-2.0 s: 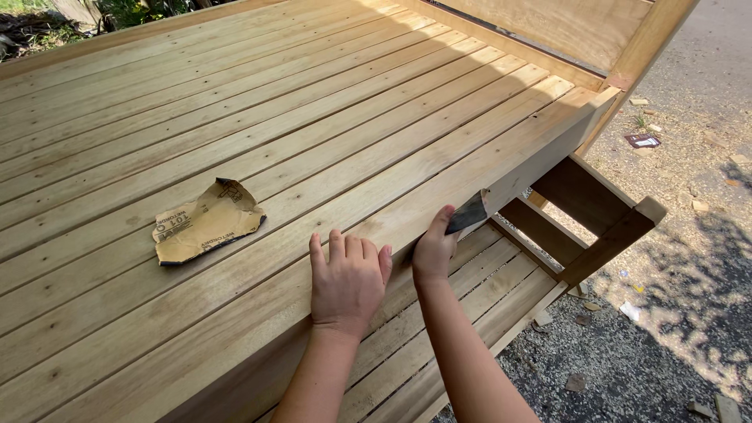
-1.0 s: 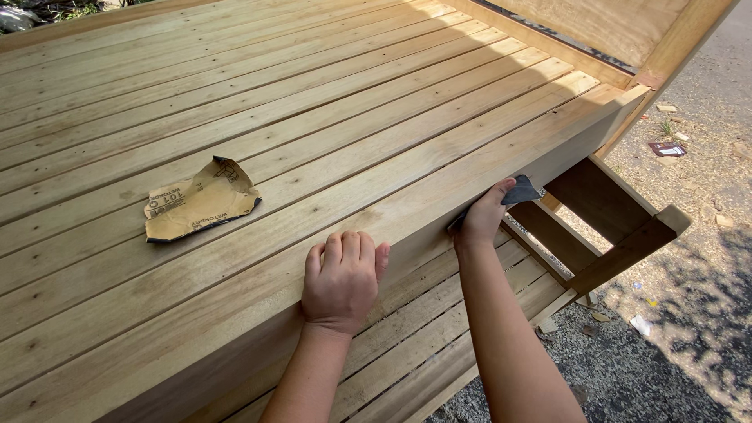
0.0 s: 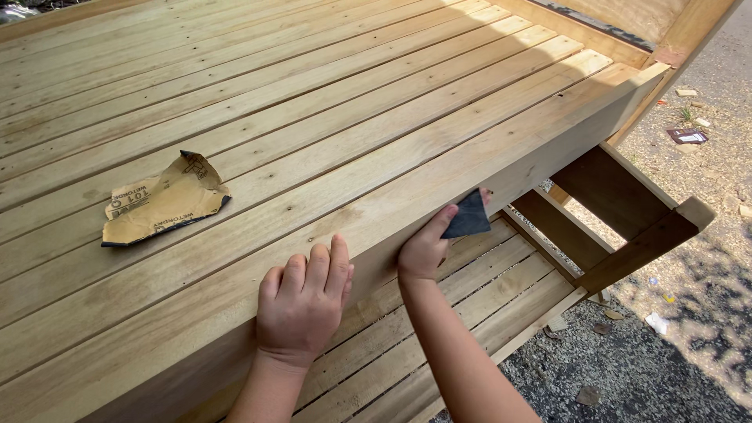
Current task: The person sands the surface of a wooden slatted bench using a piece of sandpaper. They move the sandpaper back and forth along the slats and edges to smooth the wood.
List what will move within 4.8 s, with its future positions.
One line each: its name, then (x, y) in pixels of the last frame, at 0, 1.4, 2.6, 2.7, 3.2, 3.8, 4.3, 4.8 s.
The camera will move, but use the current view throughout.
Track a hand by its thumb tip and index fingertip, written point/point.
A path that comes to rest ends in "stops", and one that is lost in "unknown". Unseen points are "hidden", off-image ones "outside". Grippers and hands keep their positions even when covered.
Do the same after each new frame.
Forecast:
folded sandpaper sheet, black and tan: (466, 219) (532, 191) (545, 186) (568, 170) (458, 218) (356, 251) (337, 306) (353, 283)
left hand: (349, 263)/(334, 237) (353, 276)/(344, 232) (354, 277)/(345, 234) (355, 278)/(345, 235) (341, 288)/(330, 242) (267, 317)/(281, 276) (191, 311)/(225, 265) (216, 293)/(227, 255)
right hand: (452, 210)/(467, 192) (527, 174)/(501, 160) (541, 169)/(513, 157) (565, 149)/(535, 140) (440, 208)/(474, 190) (335, 248)/(374, 221) (287, 304)/(305, 248) (321, 302)/(290, 250)

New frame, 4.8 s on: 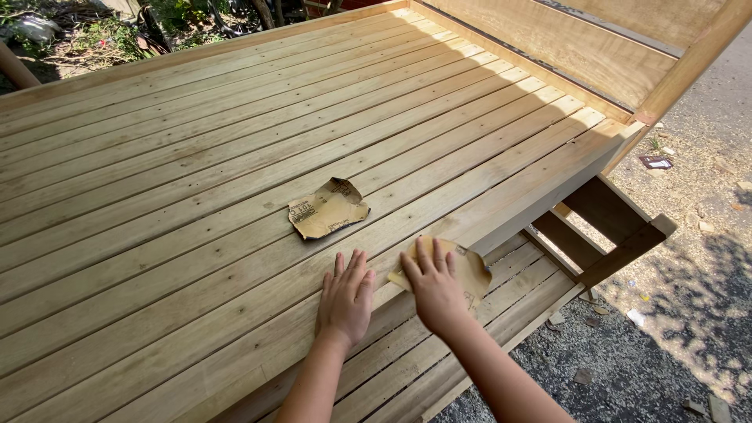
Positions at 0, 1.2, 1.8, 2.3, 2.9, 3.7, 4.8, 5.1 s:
folded sandpaper sheet, black and tan: (451, 268) (493, 241) (512, 231) (477, 239) (439, 264) (479, 242) (349, 327) (419, 283)
left hand: (370, 273)/(361, 249) (359, 275)/(343, 254) (364, 275)/(350, 255) (363, 277)/(351, 256) (359, 278)/(343, 250) (317, 294)/(293, 272) (257, 318)/(236, 297) (257, 322)/(236, 300)
right hand: (427, 282)/(405, 246) (468, 253)/(463, 222) (486, 240)/(486, 208) (470, 251)/(463, 217) (437, 281)/(406, 253) (460, 258)/(441, 229) (327, 348)/(314, 304) (411, 296)/(389, 260)

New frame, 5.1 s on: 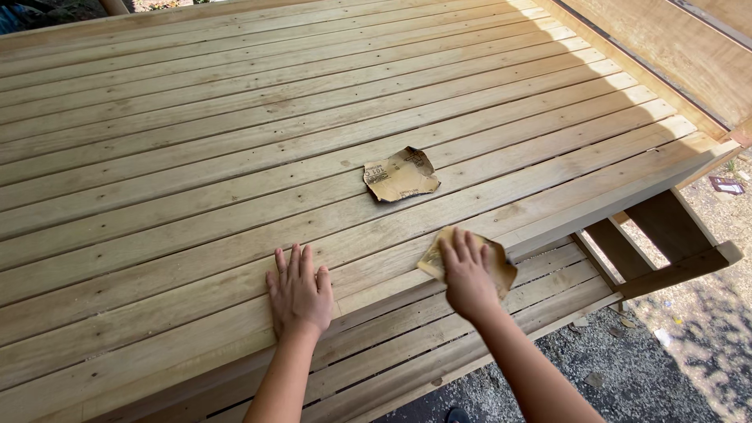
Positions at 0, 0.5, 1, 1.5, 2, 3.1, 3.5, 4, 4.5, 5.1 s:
folded sandpaper sheet, black and tan: (472, 261) (379, 308) (488, 249) (517, 243) (382, 297) (513, 244) (417, 287) (370, 298) (510, 247) (533, 239)
crumpled worn tan sandpaper: (401, 176) (401, 176) (401, 176) (401, 176) (401, 176) (401, 174) (280, 198) (226, 226) stops
left hand: (323, 266)/(304, 243) (326, 265)/(310, 242) (332, 265)/(315, 243) (329, 265)/(313, 242) (327, 263)/(307, 239) (400, 209)/(387, 189) (290, 223)/(257, 213) (290, 268)/(255, 242) (315, 270)/(294, 242) (317, 268)/(295, 243)
right hand: (461, 271)/(446, 234) (351, 331)/(345, 286) (475, 261)/(475, 223) (491, 253)/(487, 216) (362, 316)/(345, 276) (493, 253)/(497, 218) (411, 300)/(397, 260) (361, 311)/(341, 270) (480, 255)/(482, 220) (510, 245)/(510, 207)

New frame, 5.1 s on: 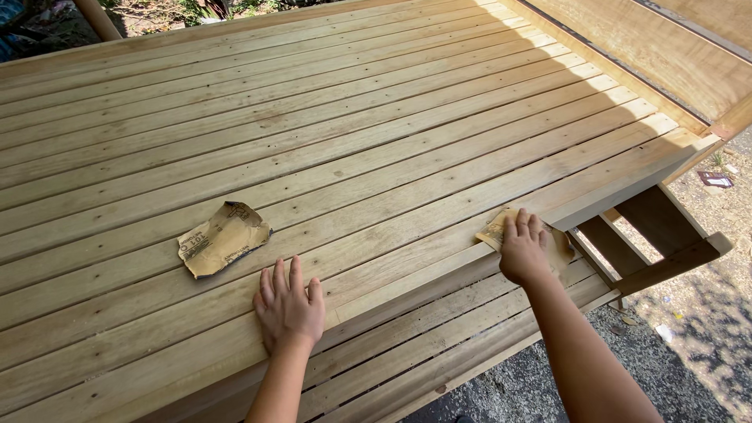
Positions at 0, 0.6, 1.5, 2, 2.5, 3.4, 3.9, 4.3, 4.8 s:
folded sandpaper sheet, black and tan: (526, 240) (473, 256) (515, 251) (477, 255) (395, 304) (419, 283) (399, 305) (516, 258) (469, 274)
left hand: (315, 278)/(292, 254) (314, 279)/(293, 254) (329, 278)/(309, 252) (333, 274)/(311, 248) (343, 279)/(326, 252) (364, 292)/(359, 262) (370, 291)/(366, 264) (370, 290)/(364, 262) (358, 276)/(340, 241)
right hand: (505, 247)/(502, 209) (461, 269)/(443, 229) (487, 257)/(479, 217) (468, 266)/(446, 233) (375, 318)/(365, 277) (419, 275)/(447, 268) (397, 291)/(428, 284) (509, 246)/(490, 241) (453, 266)/(465, 270)

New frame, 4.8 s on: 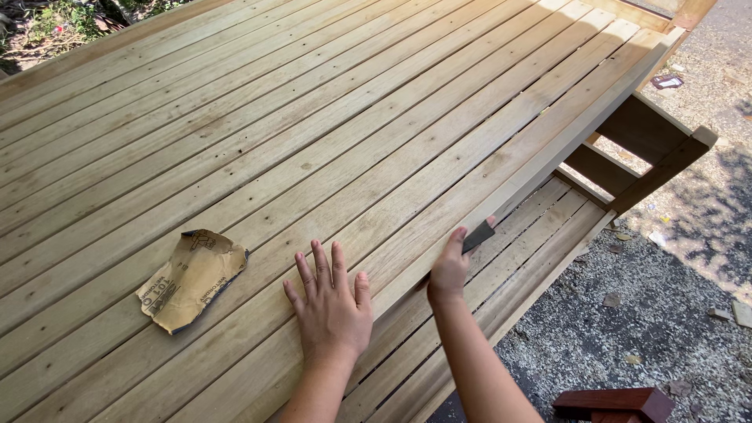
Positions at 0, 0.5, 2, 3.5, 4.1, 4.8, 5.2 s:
folded sandpaper sheet, black and tan: (476, 237) (397, 308) (420, 291) (471, 257) (401, 324) (398, 325) (524, 207)
left hand: (361, 274)/(329, 241) (359, 274)/(328, 244) (359, 280)/(339, 248) (363, 285)/(347, 252) (363, 284)/(348, 250) (366, 285)/(351, 253) (377, 279)/(365, 247)
right hand: (458, 234)/(470, 234) (392, 285)/(432, 266) (413, 279)/(426, 268) (471, 245)/(445, 233) (404, 304)/(396, 283) (395, 309)/(407, 286) (517, 199)/(488, 183)

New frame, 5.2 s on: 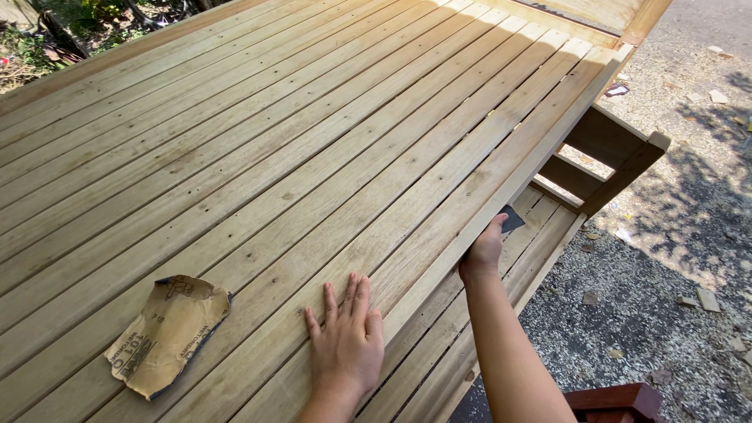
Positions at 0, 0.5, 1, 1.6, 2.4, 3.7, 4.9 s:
folded sandpaper sheet, black and tan: (508, 221) (487, 246) (475, 259) (511, 219) (424, 329) (443, 300) (510, 219)
left hand: (372, 309)/(356, 276) (414, 273)/(400, 244) (457, 228)/(440, 204) (460, 222)/(443, 199) (424, 278)/(416, 242) (408, 300)/(403, 261) (412, 293)/(406, 257)
right hand: (500, 214)/(470, 200) (474, 238)/(458, 225) (477, 244)/(463, 232) (509, 211)/(482, 203) (421, 298)/(407, 279) (438, 292)/(414, 276) (506, 211)/(481, 203)

